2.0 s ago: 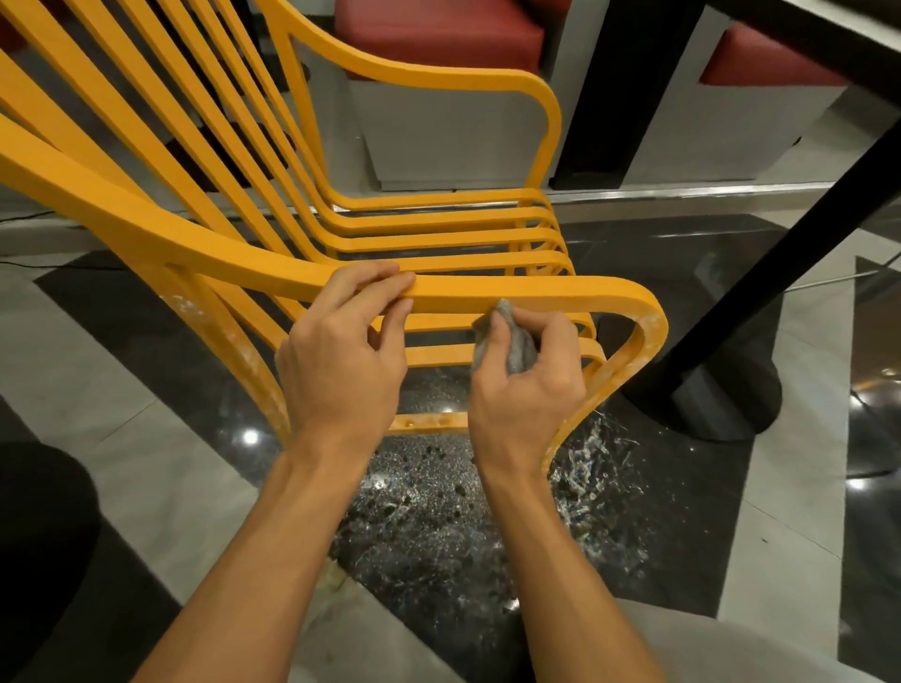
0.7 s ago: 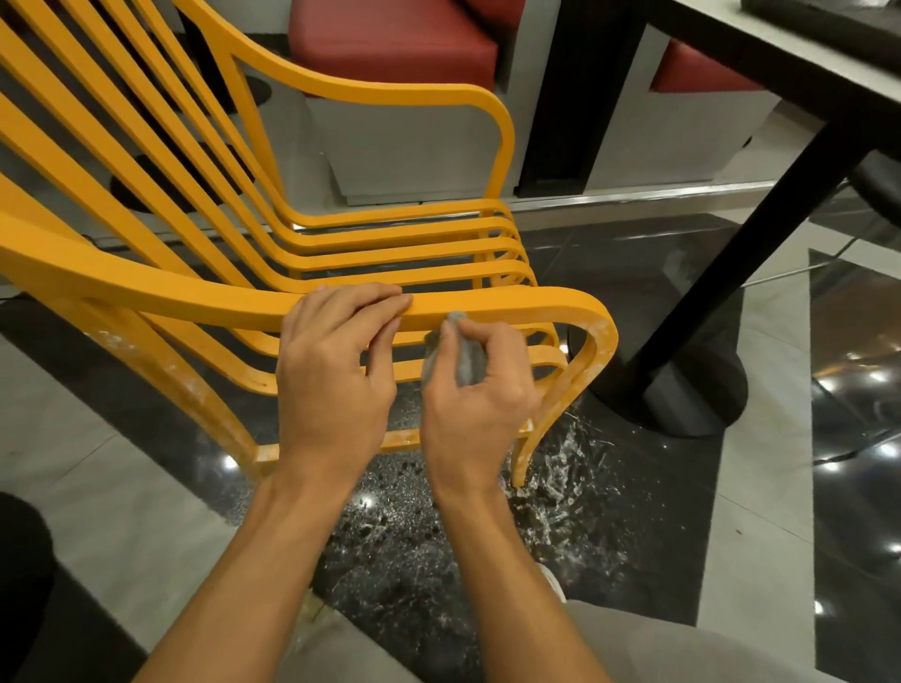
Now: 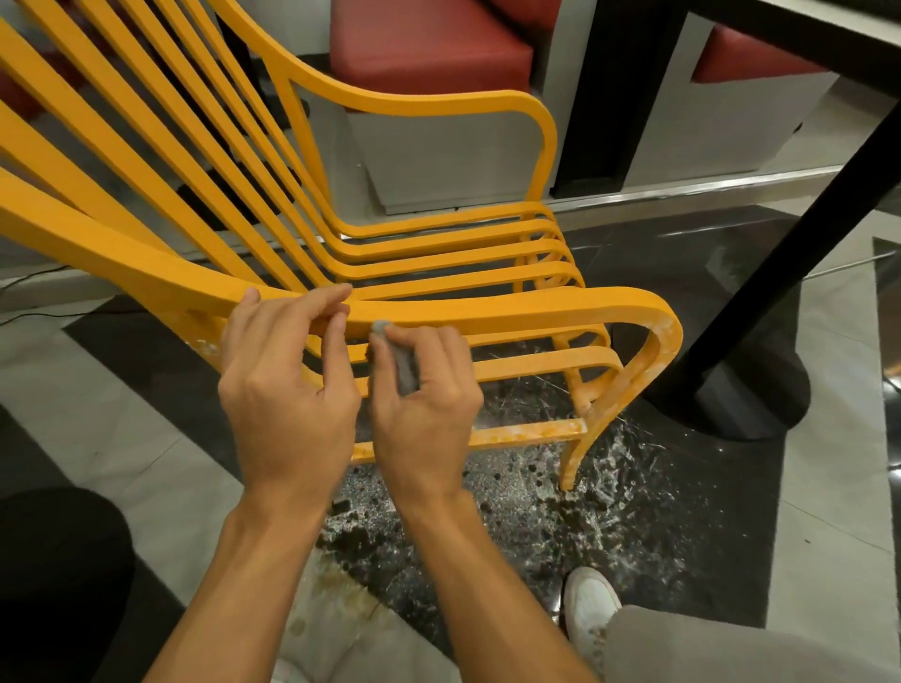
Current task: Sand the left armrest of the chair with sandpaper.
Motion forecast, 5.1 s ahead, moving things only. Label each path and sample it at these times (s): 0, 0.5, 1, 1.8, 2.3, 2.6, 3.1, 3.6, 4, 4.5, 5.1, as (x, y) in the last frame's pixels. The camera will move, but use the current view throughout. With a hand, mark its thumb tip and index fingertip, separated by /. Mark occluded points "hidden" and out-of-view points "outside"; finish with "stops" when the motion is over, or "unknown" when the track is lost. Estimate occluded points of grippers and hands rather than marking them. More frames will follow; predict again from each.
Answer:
folded gray sandpaper: (398, 360) (578, 348) (629, 344) (575, 351) (615, 348) (578, 350) (613, 351) (655, 349) (654, 348) (664, 349) (642, 349)
left hand: (338, 318)/(338, 295) (435, 318)/(424, 290) (478, 343)/(495, 284) (481, 339)/(506, 293) (519, 349)/(546, 293) (524, 349)/(542, 291) (528, 347)/(548, 290) (579, 351)/(604, 291) (577, 351)/(604, 292) (570, 345)/(596, 288) (566, 345)/(593, 291)
right hand: (381, 340)/(390, 334) (580, 320)/(585, 326) (630, 318)/(635, 324) (569, 329)/(577, 330) (609, 322)/(616, 325) (571, 326)/(575, 328) (606, 322)/(612, 327) (657, 322)/(659, 327) (657, 320)/(659, 325) (660, 320)/(665, 326) (637, 321)/(640, 330)

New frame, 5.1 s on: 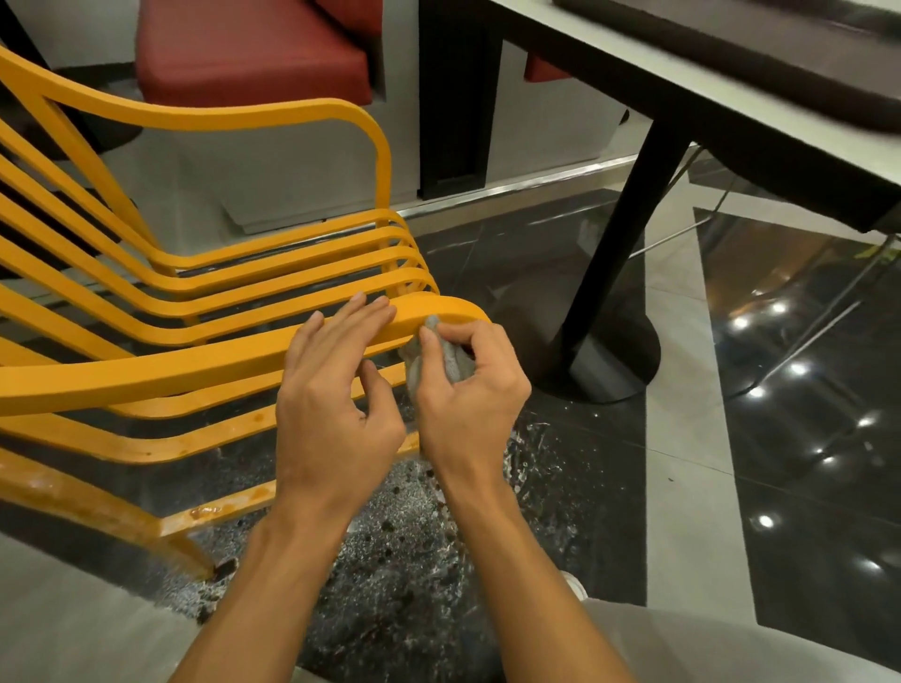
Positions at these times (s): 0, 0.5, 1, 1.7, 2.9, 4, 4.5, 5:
folded gray sandpaper: (443, 358) (510, 396) (498, 359) (503, 362) (504, 376) (504, 366) (504, 360) (492, 350)
left hand: (370, 367)/(383, 308) (419, 348)/(434, 299) (424, 343)/(436, 300) (419, 346)/(435, 300) (446, 374)/(446, 325) (459, 375)/(474, 325) (437, 385)/(454, 335) (425, 384)/(442, 336)
right hand: (434, 330)/(439, 338) (511, 368)/(512, 371) (494, 331)/(499, 342) (499, 334)/(502, 345) (500, 359)/(506, 359) (500, 348)/(503, 351) (503, 341)/(502, 343) (491, 330)/(491, 330)

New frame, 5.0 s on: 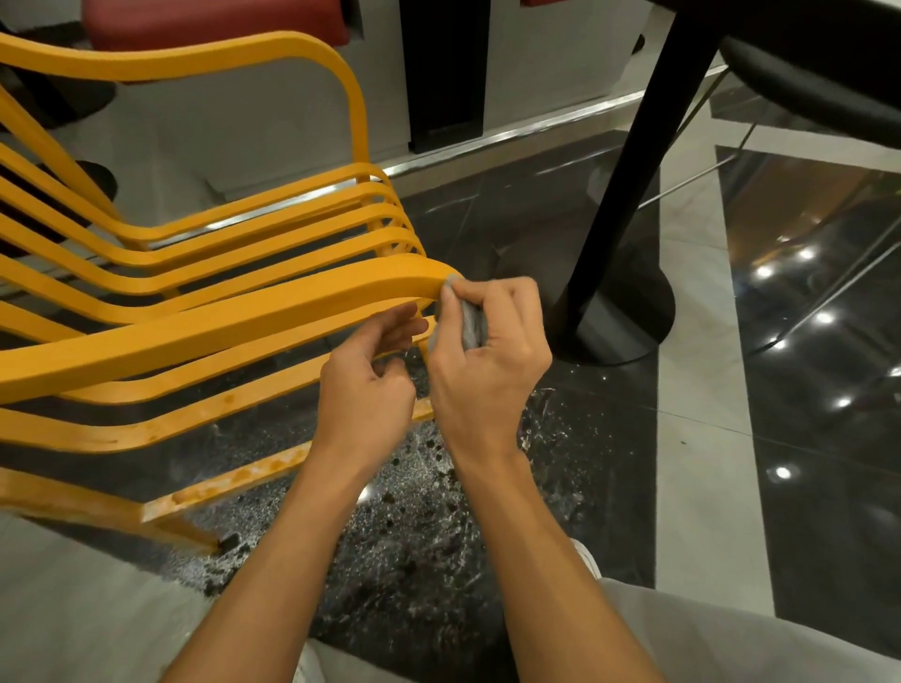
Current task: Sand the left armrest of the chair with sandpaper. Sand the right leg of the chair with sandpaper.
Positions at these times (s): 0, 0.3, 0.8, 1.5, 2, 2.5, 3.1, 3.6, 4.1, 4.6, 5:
folded gray sandpaper: (466, 320) (496, 373) (525, 435) (473, 478) (455, 474) (452, 475) (444, 471) (441, 469) (446, 465) (446, 466) (444, 458)
left hand: (395, 361)/(412, 306) (394, 361)/(414, 310) (430, 403)/(444, 376) (437, 461)/(438, 440) (435, 446)/(444, 416) (438, 447)/(450, 420) (438, 443)/(448, 420) (437, 438)/(447, 420) (439, 438)/(448, 419) (436, 440)/(447, 418) (434, 447)/(442, 423)
right hand: (463, 296)/(464, 296) (487, 357)/(486, 358) (517, 418)/(525, 414) (480, 459)/(483, 457) (459, 457)/(462, 456) (464, 455)/(466, 456) (459, 454)/(461, 453) (456, 449)/(459, 448) (460, 447)/(464, 446) stops

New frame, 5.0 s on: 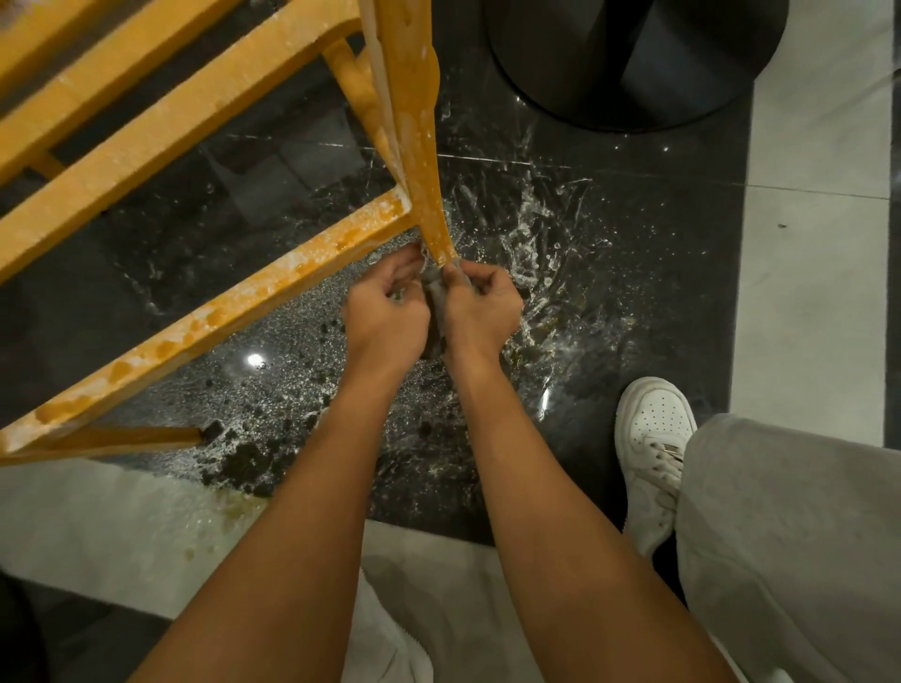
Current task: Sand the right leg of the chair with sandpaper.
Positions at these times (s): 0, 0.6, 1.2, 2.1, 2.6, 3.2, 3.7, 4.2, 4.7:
folded gray sandpaper: (438, 297) (425, 301) (427, 292) (427, 278) (424, 274) (424, 266) (433, 266) (442, 266) (435, 266)
left hand: (416, 284)/(423, 245) (386, 229)/(369, 185) (396, 238)/(377, 180) (384, 246)/(375, 177) (383, 249)/(375, 179) (375, 255)/(379, 182) (376, 254)/(378, 179) (373, 254)/(378, 179) (379, 244)/(381, 178)
right hand: (453, 272)/(459, 270) (446, 270)/(451, 269) (443, 262)/(446, 262) (440, 254)/(447, 254) (437, 248)/(442, 250) (440, 246)/(443, 247) stops

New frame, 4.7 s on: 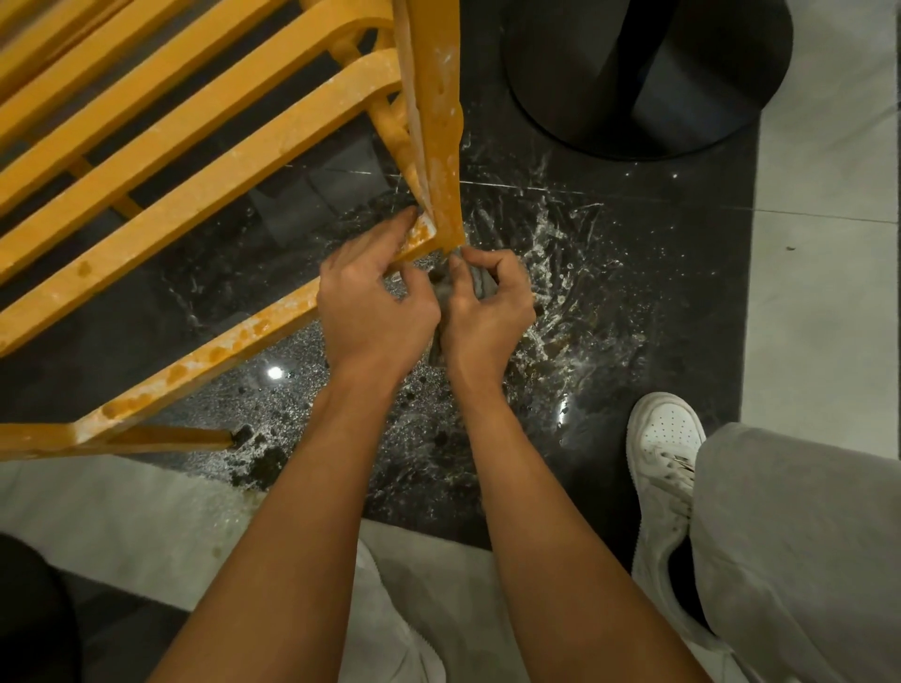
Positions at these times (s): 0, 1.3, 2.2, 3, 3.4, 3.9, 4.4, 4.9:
folded gray sandpaper: (456, 284) (460, 249) (458, 244) (458, 214) (460, 228) (460, 185) (463, 190) (463, 161)
left hand: (408, 265)/(411, 208) (402, 242)/(412, 203) (402, 247)/(412, 208) (403, 249)/(411, 207) (399, 258)/(410, 208) (406, 225)/(410, 163) (407, 229)/(417, 164) (404, 236)/(417, 172)
right hand: (464, 265)/(466, 262) (462, 228)/(467, 225) (462, 219)/(466, 218) (459, 189)/(470, 191) (461, 198)/(470, 199) (468, 155)/(477, 158) (467, 148)/(474, 151) (465, 119)/(473, 119)

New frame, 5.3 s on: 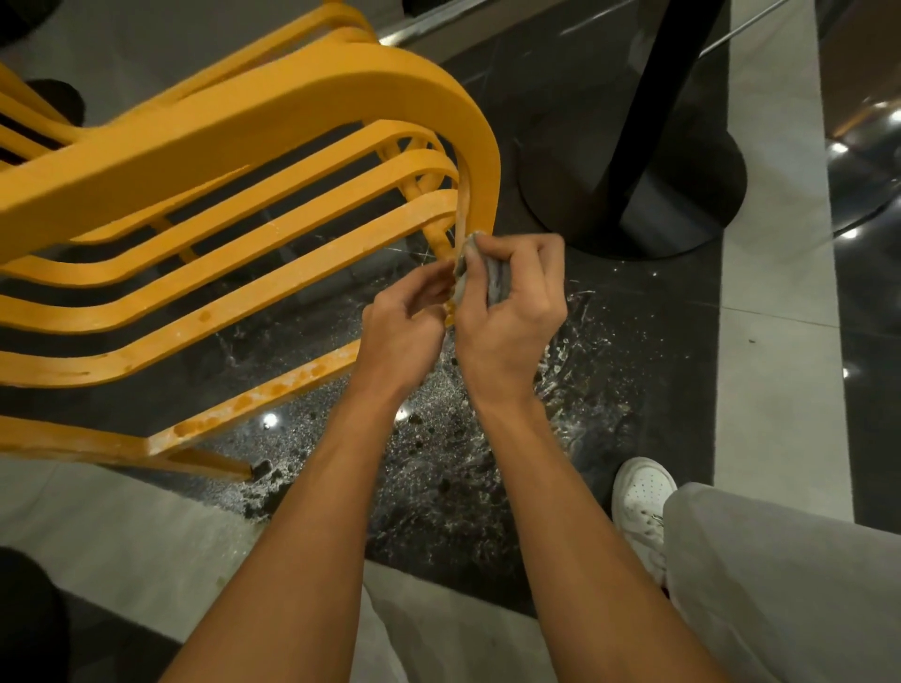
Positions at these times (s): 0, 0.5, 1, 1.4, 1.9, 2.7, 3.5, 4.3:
folded gray sandpaper: (483, 275) (505, 305) (531, 366) (504, 379) (506, 383) (505, 372) (501, 364) (501, 365)
left hand: (441, 310)/(454, 264) (445, 316)/(458, 263) (474, 370)/(479, 350) (473, 361)/(457, 326) (473, 365)/(461, 323) (473, 365)/(460, 325) (474, 364)/(463, 322) (420, 347)/(413, 310)
right hand: (486, 248)/(492, 246) (499, 291)/(504, 288) (533, 351)/(534, 347) (504, 364)/(498, 360) (504, 359)/(502, 357) (495, 344)/(491, 345) (491, 333)/(486, 330) (495, 345)/(489, 342)

